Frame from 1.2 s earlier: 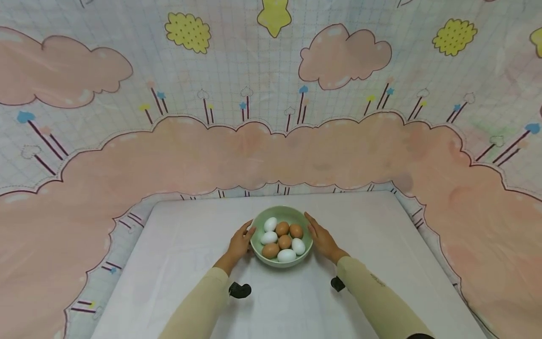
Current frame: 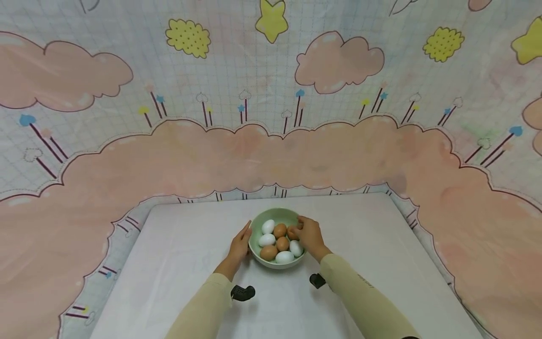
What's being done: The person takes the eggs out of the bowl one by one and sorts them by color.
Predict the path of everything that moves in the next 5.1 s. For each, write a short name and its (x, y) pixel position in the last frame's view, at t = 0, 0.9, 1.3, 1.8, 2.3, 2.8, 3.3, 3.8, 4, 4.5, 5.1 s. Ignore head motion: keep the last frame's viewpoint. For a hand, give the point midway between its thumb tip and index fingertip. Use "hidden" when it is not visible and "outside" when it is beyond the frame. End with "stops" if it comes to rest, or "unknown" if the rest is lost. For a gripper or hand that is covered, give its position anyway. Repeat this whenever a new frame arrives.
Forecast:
brown egg: (292, 233) (289, 231) (289, 230) (288, 229) (292, 220) (310, 214) (320, 222) (324, 229) stops
right hand: (287, 222) (282, 232) (282, 231) (284, 223) (287, 218) (306, 213) (317, 222) (320, 228) (320, 227) (321, 222) (289, 210)

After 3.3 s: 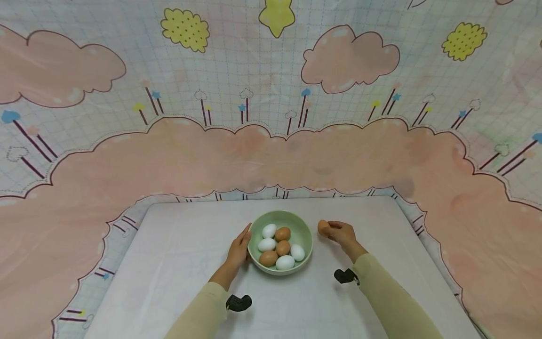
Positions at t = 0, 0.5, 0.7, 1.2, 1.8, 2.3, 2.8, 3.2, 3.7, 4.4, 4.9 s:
right hand: (320, 226) (323, 232) (322, 232) (324, 226) (291, 214) (276, 224) (276, 229) stops

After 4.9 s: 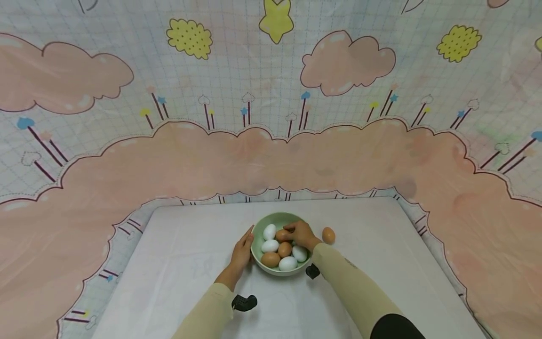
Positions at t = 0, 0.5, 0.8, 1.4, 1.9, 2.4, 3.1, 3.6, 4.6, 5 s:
brown egg: (282, 235) (283, 236) (286, 235) (299, 227) (324, 221) (345, 226) (342, 235) stops
right hand: (276, 232) (277, 233) (280, 231) (294, 224) (319, 218) (340, 223) (339, 232) (339, 231) (309, 218) (284, 230)

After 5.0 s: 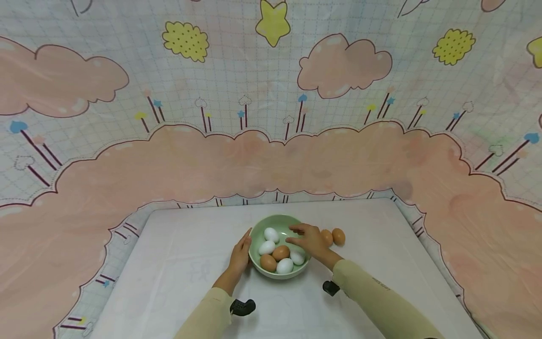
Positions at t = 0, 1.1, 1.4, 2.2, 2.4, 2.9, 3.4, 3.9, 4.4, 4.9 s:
brown egg: (281, 252) (280, 253) (280, 252) (280, 251) (280, 249) (290, 240) (307, 229) (329, 223) (349, 225) (353, 230)
right hand: (282, 233) (270, 250) (271, 251) (272, 248) (273, 247) (282, 239) (301, 225) (323, 220) (342, 222) (347, 226)

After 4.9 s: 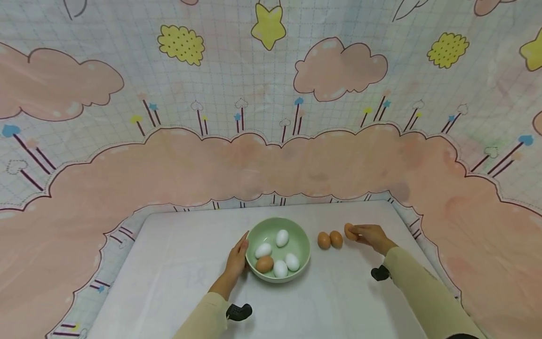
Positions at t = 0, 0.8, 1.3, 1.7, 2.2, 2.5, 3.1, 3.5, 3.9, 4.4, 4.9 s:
right hand: (345, 228) (344, 235) (343, 233) (344, 233) (344, 224) (322, 221) (273, 239) (259, 249) (257, 252) (256, 256) (256, 261)

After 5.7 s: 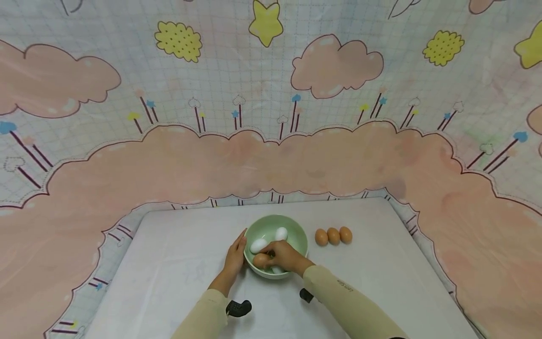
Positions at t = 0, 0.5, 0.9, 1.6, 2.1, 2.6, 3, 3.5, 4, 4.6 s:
brown egg: (261, 261) (262, 260) (262, 247) (274, 241) (282, 238) (299, 232) (315, 225) (336, 222) (359, 225) (360, 234)
right hand: (255, 259) (255, 257) (258, 246) (270, 239) (279, 236) (295, 230) (311, 224) (333, 220) (355, 223) (356, 230)

